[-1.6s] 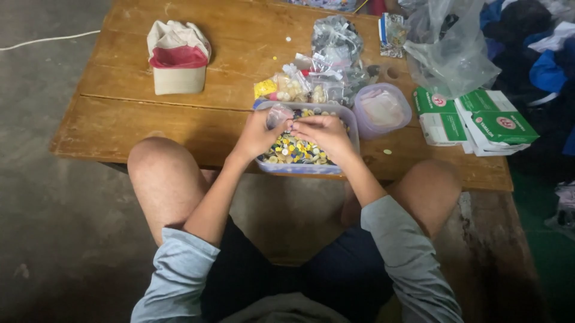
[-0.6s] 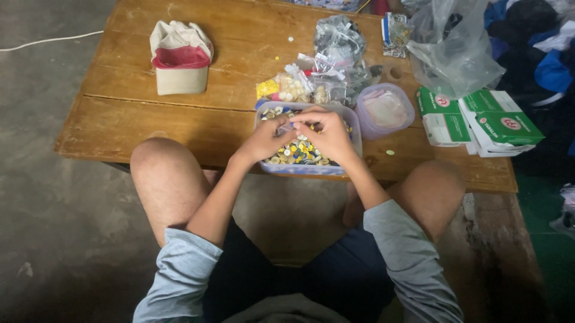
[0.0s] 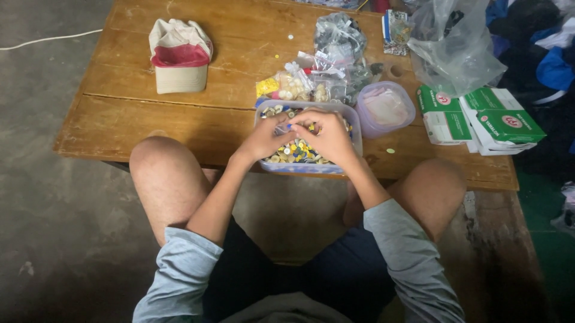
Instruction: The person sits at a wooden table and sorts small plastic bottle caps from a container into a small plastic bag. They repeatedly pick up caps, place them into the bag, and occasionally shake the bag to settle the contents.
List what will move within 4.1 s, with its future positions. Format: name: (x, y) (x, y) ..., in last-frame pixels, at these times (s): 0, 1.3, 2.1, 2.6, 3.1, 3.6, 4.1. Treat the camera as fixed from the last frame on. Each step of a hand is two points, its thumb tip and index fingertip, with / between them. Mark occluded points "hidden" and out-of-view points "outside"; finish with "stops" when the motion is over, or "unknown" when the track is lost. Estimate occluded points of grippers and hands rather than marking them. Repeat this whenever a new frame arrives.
small clear plastic bag: (282, 129) (284, 120) (284, 131) (277, 124) (285, 142) (288, 146) (287, 139)
left hand: (300, 135)/(293, 129) (301, 128)/(291, 119) (303, 144)/(295, 135) (296, 129)/(284, 127) (294, 153)/(292, 145) (295, 160)/(298, 150) (293, 148)/(298, 144)
right hand: (294, 126)/(289, 121) (327, 149)/(326, 142) (301, 125)/(296, 120) (306, 117)/(302, 112) (301, 155)/(304, 150) (302, 163)/(302, 154) (301, 147)/(301, 142)

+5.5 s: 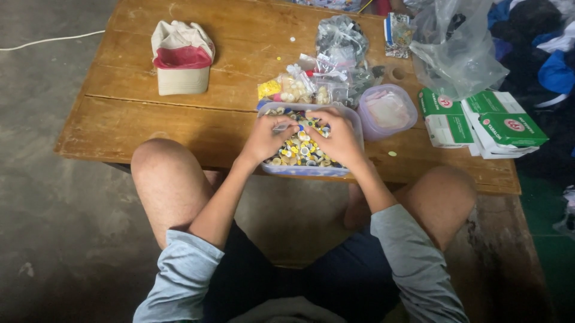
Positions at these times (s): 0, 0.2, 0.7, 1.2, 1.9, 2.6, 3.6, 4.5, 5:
small clear plastic bag: (280, 128) (280, 128) (284, 133) (282, 126) (288, 129) (290, 131) (290, 135) stops
left hand: (302, 130)/(304, 125) (301, 129)/(304, 125) (303, 142)/(298, 140) (299, 130)/(293, 128) (290, 137)/(295, 117) (290, 138)/(299, 121) (296, 142)/(298, 137) stops
right hand: (307, 129)/(306, 113) (303, 129)/(302, 125) (299, 128)/(297, 125) (321, 128)/(317, 123) (315, 130)/(313, 124) (316, 129)/(315, 122) (310, 129)/(307, 128) (309, 144)/(305, 140) (322, 133)/(316, 129)

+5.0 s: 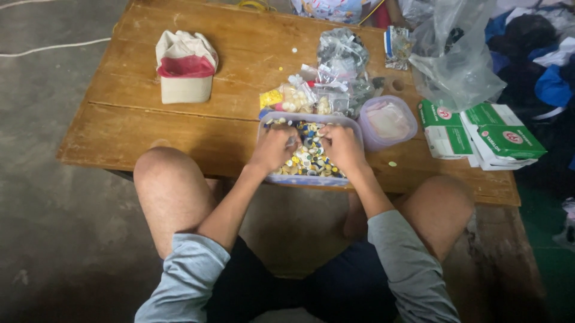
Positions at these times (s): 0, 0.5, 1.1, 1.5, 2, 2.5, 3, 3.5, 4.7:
right hand: (323, 140)/(317, 136) (321, 152)/(318, 146) (315, 142)/(310, 133) (308, 149)/(306, 145) (309, 157)/(305, 154) (308, 169)/(306, 163) (304, 170)/(300, 165) stops

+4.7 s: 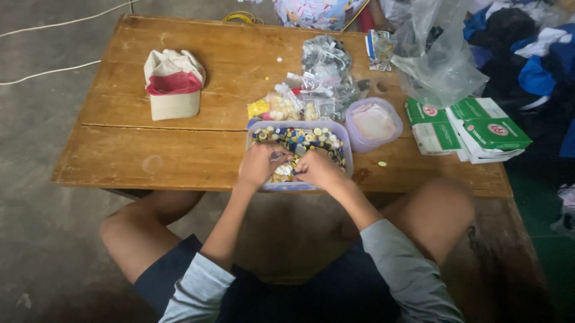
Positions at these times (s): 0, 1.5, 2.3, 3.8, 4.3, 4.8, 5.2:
small clear plastic bag: (277, 157) (282, 155) (283, 156) (289, 151) (296, 149) (294, 145) (297, 143)
left hand: (290, 158)/(291, 154) (294, 150)/(300, 143) (306, 164)/(297, 158) (300, 161)/(295, 145) (300, 160)/(297, 146) (299, 156)/(285, 135) (295, 154)/(290, 136)
right hand: (295, 179)/(293, 172) (294, 155)/(292, 150) (301, 150)/(296, 146) (304, 145)/(301, 140) (309, 141)/(307, 137) (311, 140)/(310, 139) (314, 141)/(316, 141)

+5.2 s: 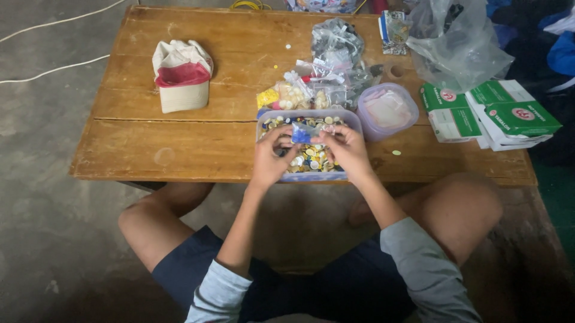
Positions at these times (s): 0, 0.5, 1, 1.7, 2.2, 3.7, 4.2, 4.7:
left hand: (302, 146)/(296, 128) (293, 137)/(291, 126) (284, 132)/(284, 125) (291, 136)/(288, 129) (294, 141)/(288, 129) (292, 147)/(290, 142) (295, 144)/(291, 137) (294, 145)/(286, 131)
right hand: (321, 133)/(323, 132) (314, 132)/(317, 127) (311, 136)/(309, 132) (307, 139)/(307, 128) (304, 141)/(309, 131) (305, 141)/(312, 130) (305, 137)/(308, 139) (306, 139)/(304, 132)

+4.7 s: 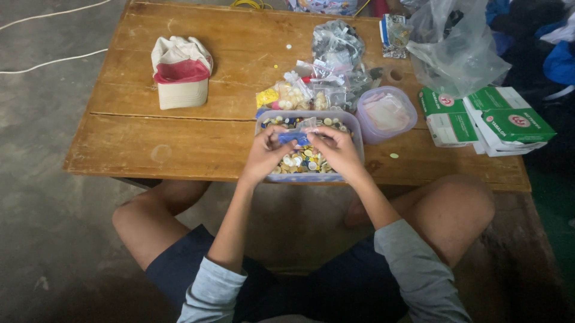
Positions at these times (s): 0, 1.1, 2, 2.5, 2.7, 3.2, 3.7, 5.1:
right hand: (309, 138)/(308, 131) (315, 133)/(308, 136) (307, 146)/(305, 137) (312, 138)/(311, 130) (322, 126)/(322, 121) (318, 125)/(317, 123) (313, 134)/(317, 128) (300, 148)/(303, 145)

